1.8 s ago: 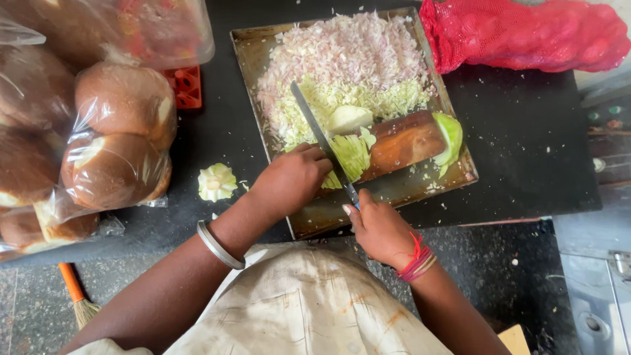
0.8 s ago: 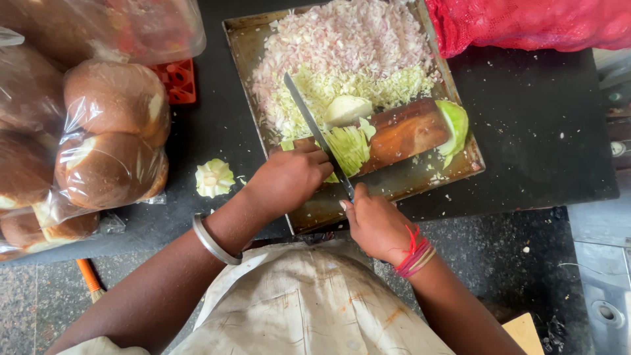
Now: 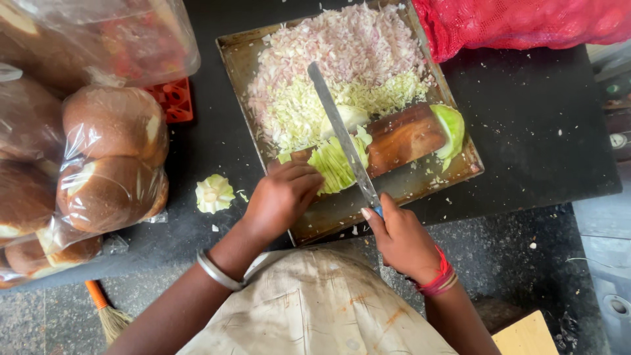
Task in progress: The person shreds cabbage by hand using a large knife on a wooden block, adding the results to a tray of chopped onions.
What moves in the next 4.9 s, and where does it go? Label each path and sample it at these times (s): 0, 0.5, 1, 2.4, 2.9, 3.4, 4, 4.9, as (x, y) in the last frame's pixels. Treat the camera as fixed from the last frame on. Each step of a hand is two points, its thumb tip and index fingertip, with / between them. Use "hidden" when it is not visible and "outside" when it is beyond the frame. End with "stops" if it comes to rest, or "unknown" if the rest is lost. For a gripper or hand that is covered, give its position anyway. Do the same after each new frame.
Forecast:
long knife with blue handle: (348, 146) (419, 166) (419, 128) (409, 132) (409, 132) (409, 132) (409, 132) (412, 127)
bunch of sliced green cabbage leaves: (335, 164) (341, 166) (341, 166) (324, 175) (331, 173) (330, 171) (333, 170) (335, 173)
left hand: (319, 187)/(321, 178) (313, 191)/(310, 172) (311, 187)/(303, 163) (308, 194)/(300, 170) (325, 191)/(313, 165) (328, 186)/(316, 158) (324, 190)/(325, 157) (333, 196)/(331, 158)
right hand: (365, 210)/(377, 210) (418, 227)/(430, 231) (427, 184)/(442, 178) (346, 185)/(340, 153) (342, 195)/(342, 165) (349, 180)/(339, 158) (364, 176)/(362, 169) (415, 173)/(416, 166)

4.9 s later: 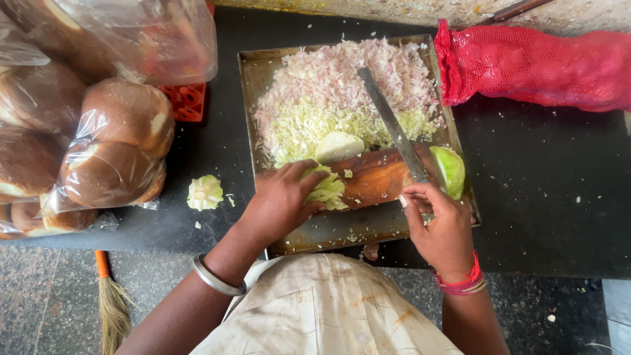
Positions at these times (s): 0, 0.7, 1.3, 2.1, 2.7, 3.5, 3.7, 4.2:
long knife with blue handle: (406, 152) (402, 170) (343, 139) (329, 166) (331, 159) (330, 153) (315, 158) (328, 149)
left hand: (322, 210)/(324, 172) (316, 197)/(322, 177) (315, 185)/(317, 167) (311, 198)/(317, 184) (315, 199)/(314, 183) (311, 197)/(317, 185) (310, 197)/(316, 185) (311, 195)/(310, 174)
right hand: (404, 198)/(406, 191) (401, 201)/(410, 181) (358, 210)/(367, 209) (352, 215)/(364, 205) (352, 211)/(364, 208) (340, 201)/(353, 199) (340, 203)/(353, 202) (353, 202)/(367, 201)

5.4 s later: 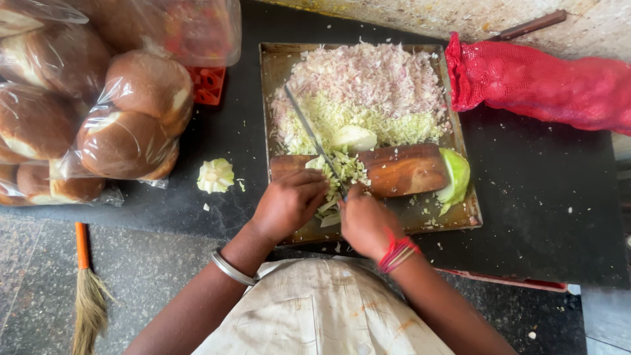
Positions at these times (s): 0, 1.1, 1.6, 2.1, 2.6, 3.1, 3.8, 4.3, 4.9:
long knife with blue handle: (322, 155) (326, 162) (330, 153) (319, 153) (310, 153) (325, 157) (309, 151) (317, 158) (318, 158)
left hand: (324, 193)/(328, 183) (318, 192)/(319, 186) (315, 193)/(314, 181) (313, 189)/(312, 183) (318, 191)/(317, 182) (322, 207)/(319, 177) (318, 194)/(316, 186) (318, 186)/(316, 180) (308, 183)/(309, 175)
right hand: (342, 198)/(357, 203) (342, 203)/(357, 208) (353, 211)/(368, 213) (345, 210)/(360, 207) (334, 208)/(351, 208) (352, 212)/(362, 210) (333, 211)/(348, 211) (339, 214)/(352, 213) (338, 209)/(352, 213)

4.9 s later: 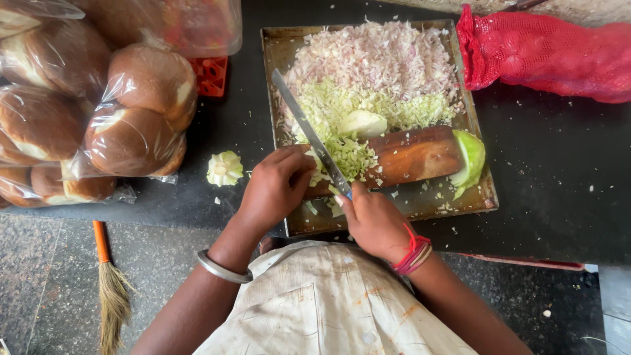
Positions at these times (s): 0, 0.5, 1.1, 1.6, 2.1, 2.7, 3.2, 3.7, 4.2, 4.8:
long knife with blue handle: (318, 146) (317, 133) (324, 143) (344, 123) (326, 140) (316, 140) (329, 136) (325, 145) (348, 142) (373, 144)
left hand: (309, 173)/(309, 164) (308, 174)/(308, 163) (311, 163)/(314, 151) (319, 186)/(320, 165) (315, 172)/(315, 166) (311, 176)/(310, 163) (322, 175)/(318, 156) (317, 175)/(313, 164) (336, 221)/(345, 215) (333, 223)/(345, 215)
right hand: (341, 198)/(356, 201) (348, 187)/(361, 190) (351, 189)/(366, 190) (369, 193)/(381, 195) (351, 193)/(365, 193) (337, 192)/(354, 195) (349, 195)/(363, 199) (352, 193)/(368, 195) (382, 187)/(397, 179) (397, 198)/(409, 200)

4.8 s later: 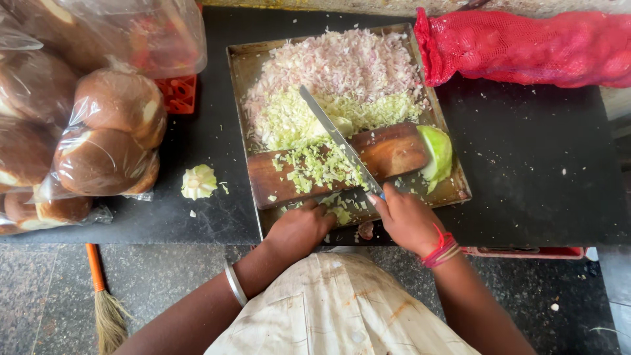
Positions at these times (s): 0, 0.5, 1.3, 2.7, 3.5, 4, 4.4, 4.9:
long knife with blue handle: (345, 147) (352, 150) (363, 158) (339, 149) (331, 153) (326, 145) (312, 144) (303, 140)
bunch of sliced green cabbage leaves: (318, 166) (334, 166) (326, 168) (336, 171) (340, 167) (340, 163) stops
left hand: (315, 228)/(326, 219) (318, 185)/(313, 179) (332, 223)/(336, 218) (317, 191)/(320, 167) (319, 181)/(318, 179) (317, 185)/(315, 170) (318, 188)/(318, 180) (312, 188)/(313, 180)
right hand: (373, 196)/(386, 198) (379, 203)/(391, 206) (388, 209)/(396, 213) (366, 208)/(374, 203) (358, 210)/(368, 205) (349, 200)/(365, 195) (329, 189)/(344, 189) (328, 188)/(342, 184)

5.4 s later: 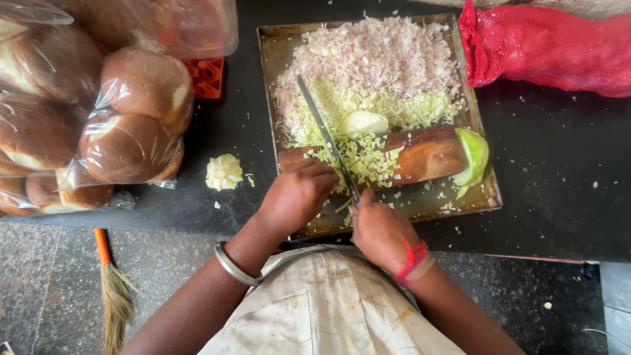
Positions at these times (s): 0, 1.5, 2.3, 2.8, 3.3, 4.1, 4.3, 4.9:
long knife with blue handle: (332, 148) (324, 147) (316, 163) (361, 183) (376, 183) (396, 143) (376, 187) (386, 173)
bunch of sliced green cabbage leaves: (362, 163) (360, 161) (370, 156) (387, 162) (394, 160) (354, 131) stops
pale white cabbage wedge: (363, 123) (363, 123) (363, 123) (366, 126) (374, 126) (296, 91) (299, 116) (289, 136)
left hand: (328, 189)/(336, 179) (325, 183)/(327, 173) (303, 160)/(299, 142) (356, 136)/(365, 109) (372, 138)/(373, 117) (295, 94)/(277, 59) (297, 125)/(280, 91) (287, 148)/(270, 118)
right hand: (353, 204)/(368, 198) (344, 192)/(358, 187) (359, 210)/(368, 204) (392, 217)/(399, 210) (405, 224)/(411, 215) (422, 207)/(427, 196) (404, 221)/(411, 212) (394, 213)/(404, 206)

